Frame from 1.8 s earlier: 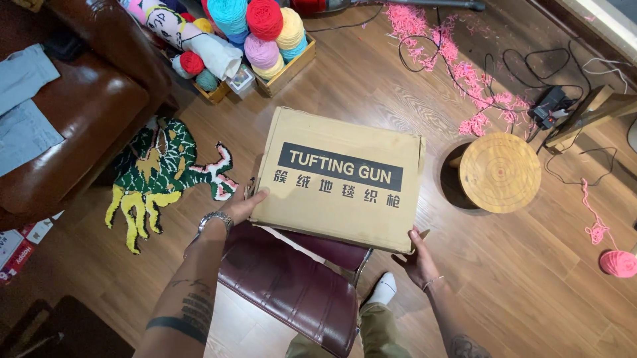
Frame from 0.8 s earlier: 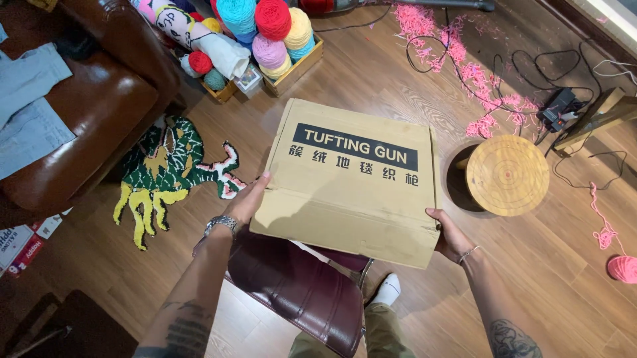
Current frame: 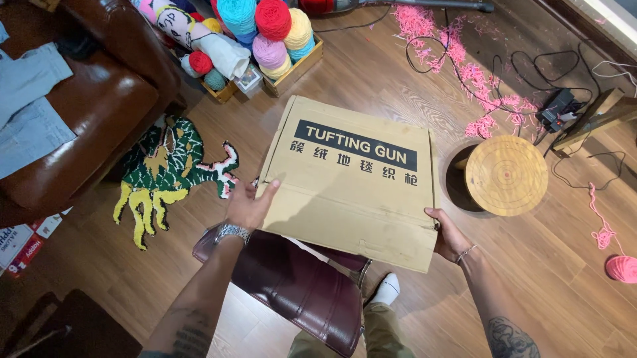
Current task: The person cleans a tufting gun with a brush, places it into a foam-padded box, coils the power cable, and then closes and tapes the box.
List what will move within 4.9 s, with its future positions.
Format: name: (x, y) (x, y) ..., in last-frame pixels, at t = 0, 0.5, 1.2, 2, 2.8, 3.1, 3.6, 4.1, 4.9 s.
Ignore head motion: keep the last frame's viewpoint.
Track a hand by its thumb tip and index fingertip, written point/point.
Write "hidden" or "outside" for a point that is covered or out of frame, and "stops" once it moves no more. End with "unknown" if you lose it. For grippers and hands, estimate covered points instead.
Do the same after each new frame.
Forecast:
cardboard tufting gun box: (349, 177) (349, 171) (330, 204) (323, 161) (334, 159) (333, 152) (338, 147) (349, 139) (346, 150)
left hand: (280, 186)/(251, 191) (272, 168)/(266, 169) (252, 168)/(229, 170) (254, 99)/(236, 134) (262, 96)/(243, 123) (262, 94)/(242, 123) (263, 80)/(248, 120) (256, 96)/(255, 109) (257, 138)/(254, 132)
right hand: (429, 209)/(415, 213) (426, 209)/(414, 214) (424, 224)/(407, 232) (436, 219)/(447, 175) (437, 207)/(436, 201) (435, 197)/(438, 201) (444, 187)/(444, 156) (447, 168)/(450, 143) (435, 191)/(441, 155)

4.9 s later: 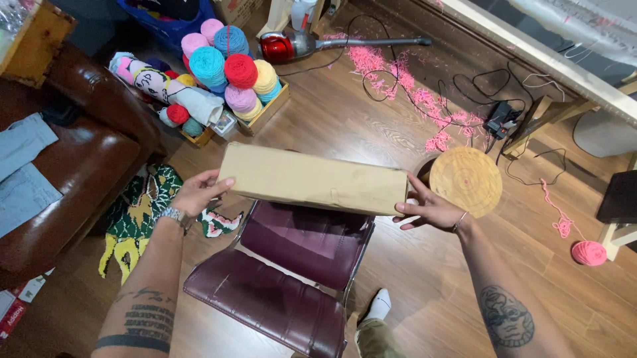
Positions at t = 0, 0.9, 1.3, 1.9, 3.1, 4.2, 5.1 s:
cardboard tufting gun box: (314, 180) (302, 213) (325, 192) (490, 64) outside outside outside
left hand: (230, 181)/(229, 175) (217, 180)/(231, 193) (237, 186)/(253, 189) (331, 121)/(326, 105) outside/(291, 1) outside outside
right hand: (397, 206)/(399, 173) (384, 216)/(367, 237) (412, 207)/(393, 214) (553, 101)/(513, 113) outside/(434, 9) outside outside

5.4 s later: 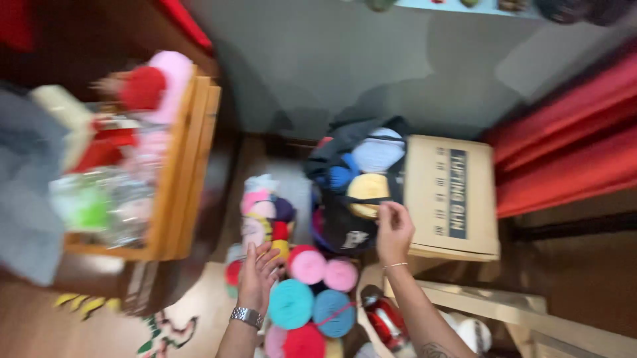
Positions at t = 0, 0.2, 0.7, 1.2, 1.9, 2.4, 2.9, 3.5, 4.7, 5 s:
wooden crate of craft supplies: (134, 164) (134, 164) (167, 205) (239, 213) (463, 186) (426, 158) (455, 172) stops
left hand: (248, 247)/(268, 245) (198, 277)/(221, 275) (152, 272)/(162, 268) (230, 289)/(218, 279) (399, 249)/(386, 238) (385, 243)/(376, 238) (434, 231)/(430, 241) outside unknown
right hand: (380, 209)/(380, 206) (280, 233)/(287, 223) (219, 263)/(244, 243) (296, 283)/(298, 263) (484, 258)/(484, 241) (455, 211)/(457, 198) (485, 248)/(473, 233) outside unknown

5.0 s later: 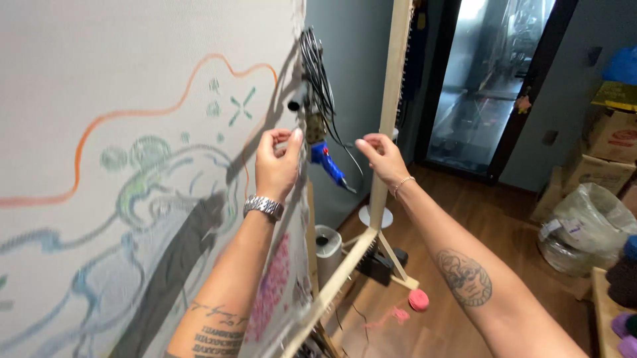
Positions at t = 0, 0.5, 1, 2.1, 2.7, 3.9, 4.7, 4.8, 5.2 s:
black power cable: (317, 80) (340, 64) (350, 54) (437, 302) outside outside outside outside outside
left hand: (300, 135)/(294, 137) (320, 101)/(312, 95) (320, 103)/(311, 99) (417, 318)/(415, 305) outside outside outside outside outside
right hand: (360, 144)/(363, 141) (342, 74)/(353, 75) (370, 38)/(374, 48) (443, 272)/(447, 281) outside (437, 356)/outside outside outside/(387, 354) outside

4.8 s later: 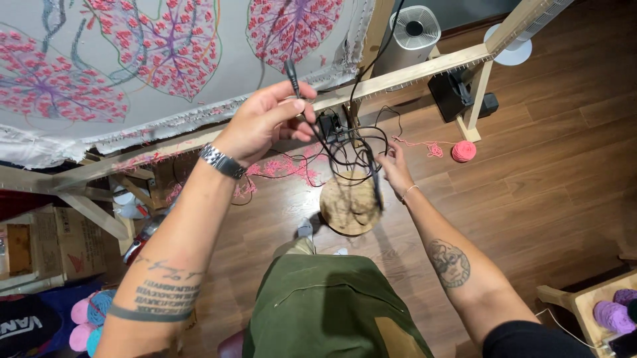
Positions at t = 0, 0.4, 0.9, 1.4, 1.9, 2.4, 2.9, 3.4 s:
black power cable: (353, 161) (305, 189) (334, 175) (336, 172) (351, 164) (382, 155) (394, 171) (425, 165)
left hand: (303, 104)/(313, 99) (282, 108)/(289, 102) (245, 94)/(250, 90) (310, 141)/(325, 152) (346, 148)/(353, 154) (370, 184)/(370, 177) (385, 214)/(378, 202) (400, 184)/(402, 180)
right hand: (375, 159)/(382, 142) (328, 162)/(322, 171) (342, 167)/(338, 164) (351, 147)/(346, 157) (353, 162)/(365, 147) (424, 126)/(421, 137) (524, 149)/(527, 146) outside/(622, 178)

